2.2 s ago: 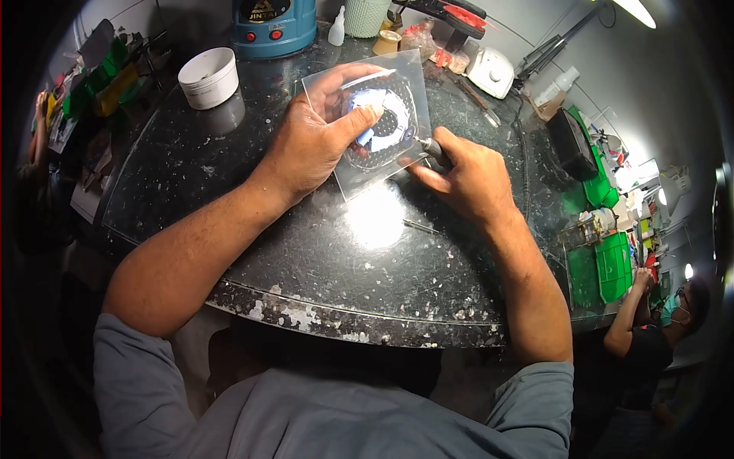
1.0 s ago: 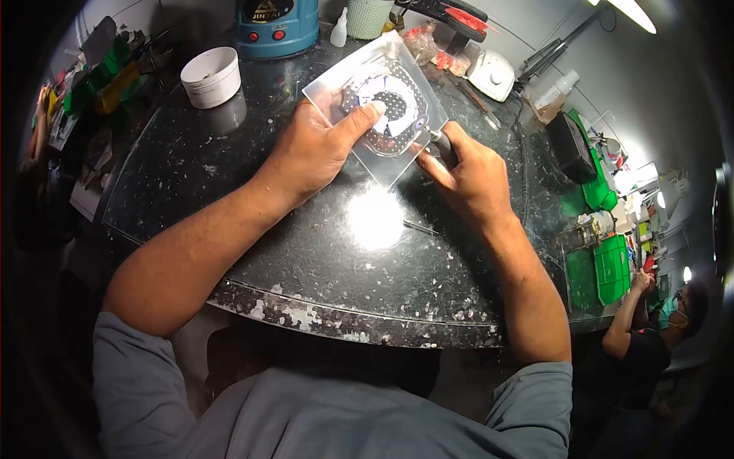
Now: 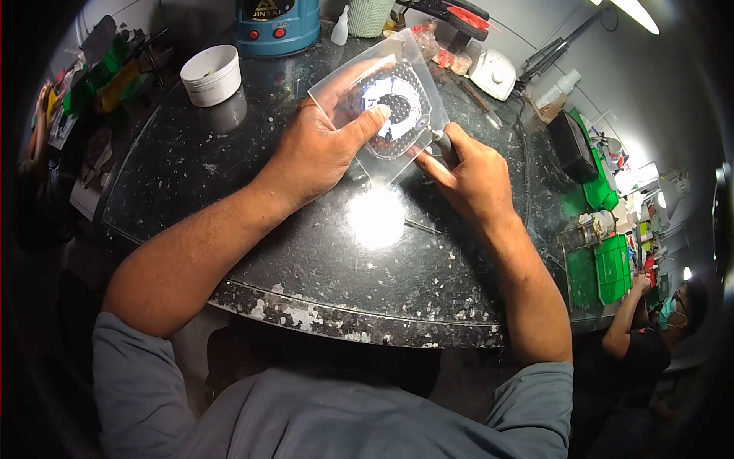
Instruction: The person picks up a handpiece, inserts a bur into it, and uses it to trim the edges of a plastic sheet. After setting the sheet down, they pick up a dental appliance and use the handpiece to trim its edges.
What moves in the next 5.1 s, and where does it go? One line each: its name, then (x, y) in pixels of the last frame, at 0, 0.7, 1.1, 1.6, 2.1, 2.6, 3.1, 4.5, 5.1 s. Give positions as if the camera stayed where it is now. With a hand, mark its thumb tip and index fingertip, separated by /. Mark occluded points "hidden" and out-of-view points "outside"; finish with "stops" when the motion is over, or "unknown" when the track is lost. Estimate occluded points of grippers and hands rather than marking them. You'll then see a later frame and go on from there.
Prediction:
clear thermoformed plastic sheet with dental model: (382, 106) (382, 106) (394, 92) stops
dental handpiece with cutting disc: (447, 148) (447, 148) (479, 132) (471, 134) (453, 140) (452, 141) (452, 142) (448, 147) (446, 148)
left hand: (389, 110)/(389, 60) (388, 109)/(389, 58) (372, 98)/(382, 66) (362, 70)/(390, 67) (361, 64)/(394, 71) (349, 60)/(390, 69) stops
right hand: (412, 152)/(446, 150) (411, 153)/(444, 148) (447, 122)/(455, 130) (426, 142)/(463, 121) (407, 178)/(451, 135) (406, 178)/(451, 136) (405, 179)/(451, 140) (404, 180)/(446, 145) (405, 178)/(443, 146)

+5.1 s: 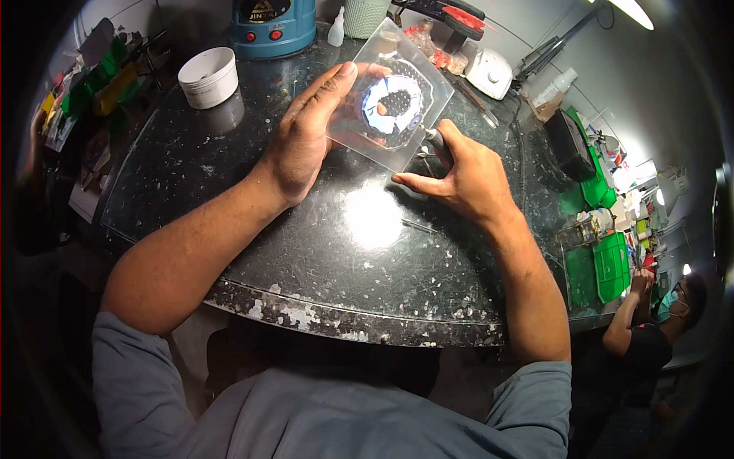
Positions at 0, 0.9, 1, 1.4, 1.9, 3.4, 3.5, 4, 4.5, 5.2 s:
left hand: (343, 63)/(384, 70) (344, 64)/(384, 69) (344, 63)/(383, 68) (344, 63)/(383, 68) (344, 63)/(382, 68) (357, 106)/(375, 78) stops
right hand: (401, 178)/(438, 145) (404, 172)/(437, 143) (405, 172)/(437, 144) (405, 172)/(439, 148) (405, 173)/(437, 146) (421, 150)/(452, 144) stops

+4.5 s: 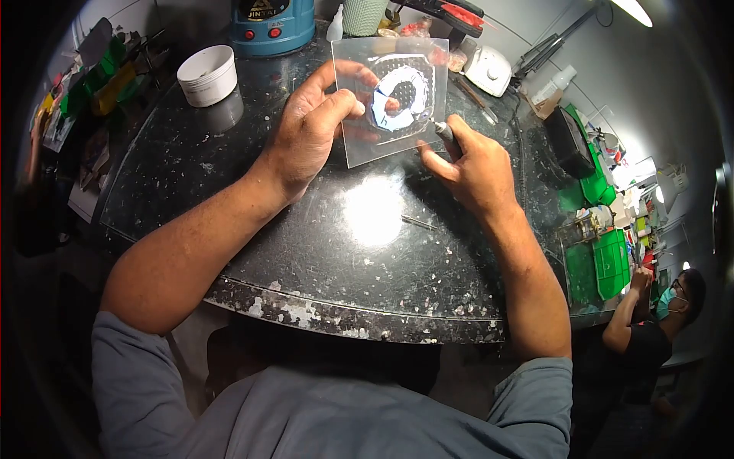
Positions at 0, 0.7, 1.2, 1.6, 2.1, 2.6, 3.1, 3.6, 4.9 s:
clear thermoformed plastic sheet with dental model: (390, 99) (390, 99) (377, 102) (377, 103) (375, 104) (375, 104) (375, 104) (376, 104) (378, 95)
left hand: (353, 100)/(373, 76) (354, 100)/(374, 78) (375, 101)/(383, 89) (376, 97)/(380, 92) (374, 98)/(381, 94) (375, 99)/(381, 94) (375, 100)/(381, 94) (375, 101)/(380, 93) (381, 104)/(386, 86)

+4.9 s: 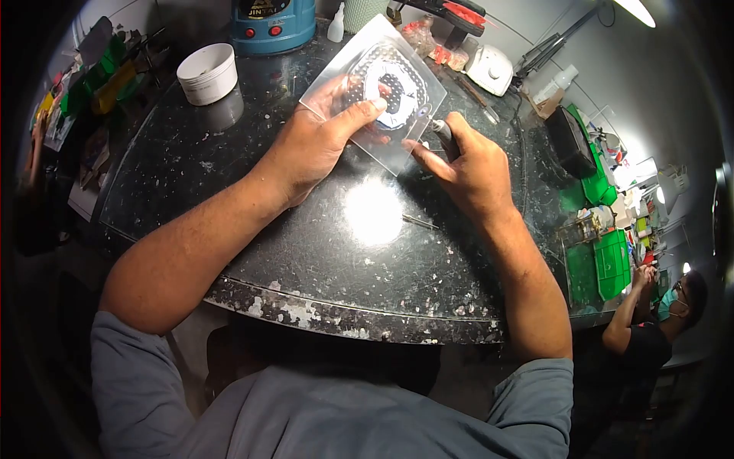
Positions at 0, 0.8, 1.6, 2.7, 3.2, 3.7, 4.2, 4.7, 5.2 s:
right hand: (411, 144)/(448, 140) (408, 148)/(445, 141) (405, 149)/(439, 146) (400, 169)/(446, 134) (397, 169)/(443, 135) (403, 174)/(448, 135) stops

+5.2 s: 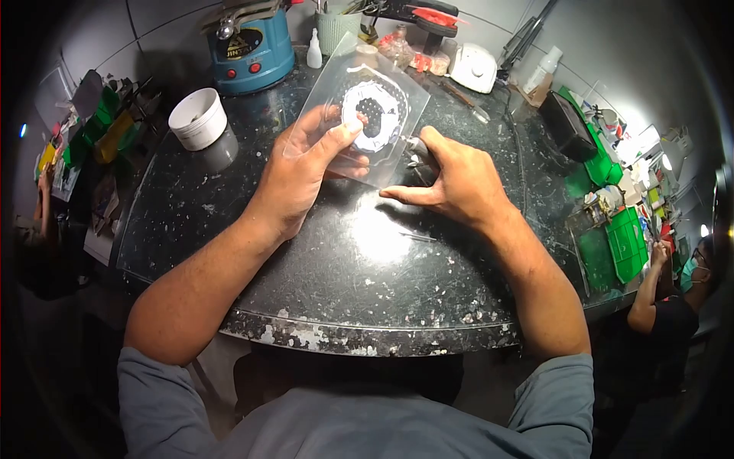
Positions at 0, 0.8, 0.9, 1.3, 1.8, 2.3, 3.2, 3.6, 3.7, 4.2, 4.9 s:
clear thermoformed plastic sheet with dental model: (361, 112) (359, 112) (354, 110) (383, 102) (373, 152) (370, 159) (351, 151) (352, 155) stops
dental handpiece with cutting disc: (425, 153) (423, 154) (426, 151) (469, 127) (466, 130) (451, 142) (431, 157) (428, 160) stops
left hand: (352, 120)/(364, 116) (348, 120)/(361, 115) (344, 117)/(357, 112) (342, 108)/(383, 114) (355, 134)/(376, 112) (357, 140)/(367, 111) (346, 134)/(357, 108) stops
right hand: (391, 189)/(427, 147) (388, 193)/(425, 151) (389, 189)/(429, 148) (429, 126)/(435, 126) (426, 134)/(428, 132) (412, 143)/(426, 127) (412, 182)/(436, 153) (412, 185)/(431, 154) stops

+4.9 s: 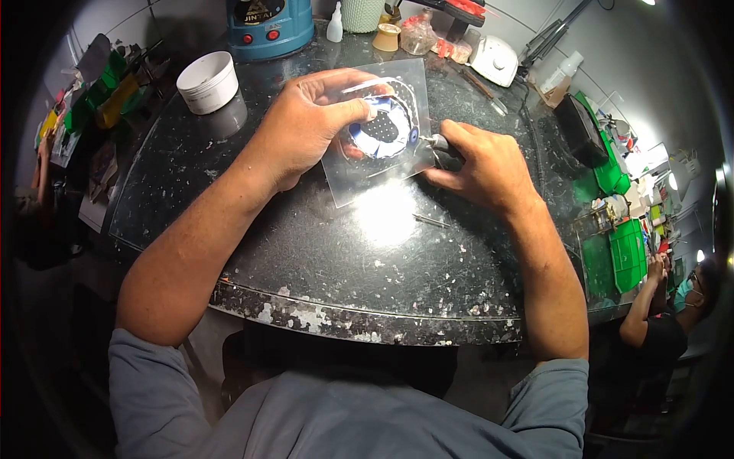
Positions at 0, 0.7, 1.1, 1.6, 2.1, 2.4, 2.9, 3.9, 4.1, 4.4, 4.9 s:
clear thermoformed plastic sheet with dental model: (374, 130) (375, 128) (374, 128) (374, 127) (372, 111) (372, 98) stops
dental handpiece with cutting disc: (447, 147) (448, 149) (447, 149) (447, 149) (459, 138) (459, 134) (455, 134) stops
left hand: (377, 106)/(386, 82) (374, 106)/(386, 83) (372, 106)/(387, 84) (373, 104)/(385, 82) (375, 94)/(381, 71) (377, 92)/(379, 62) stops
right hand: (429, 169)/(451, 142) (428, 167)/(450, 145) (427, 165)/(450, 146) (425, 163)/(450, 146) (431, 144)/(457, 135) (424, 140)/(459, 133) (416, 141)/(456, 135) stops

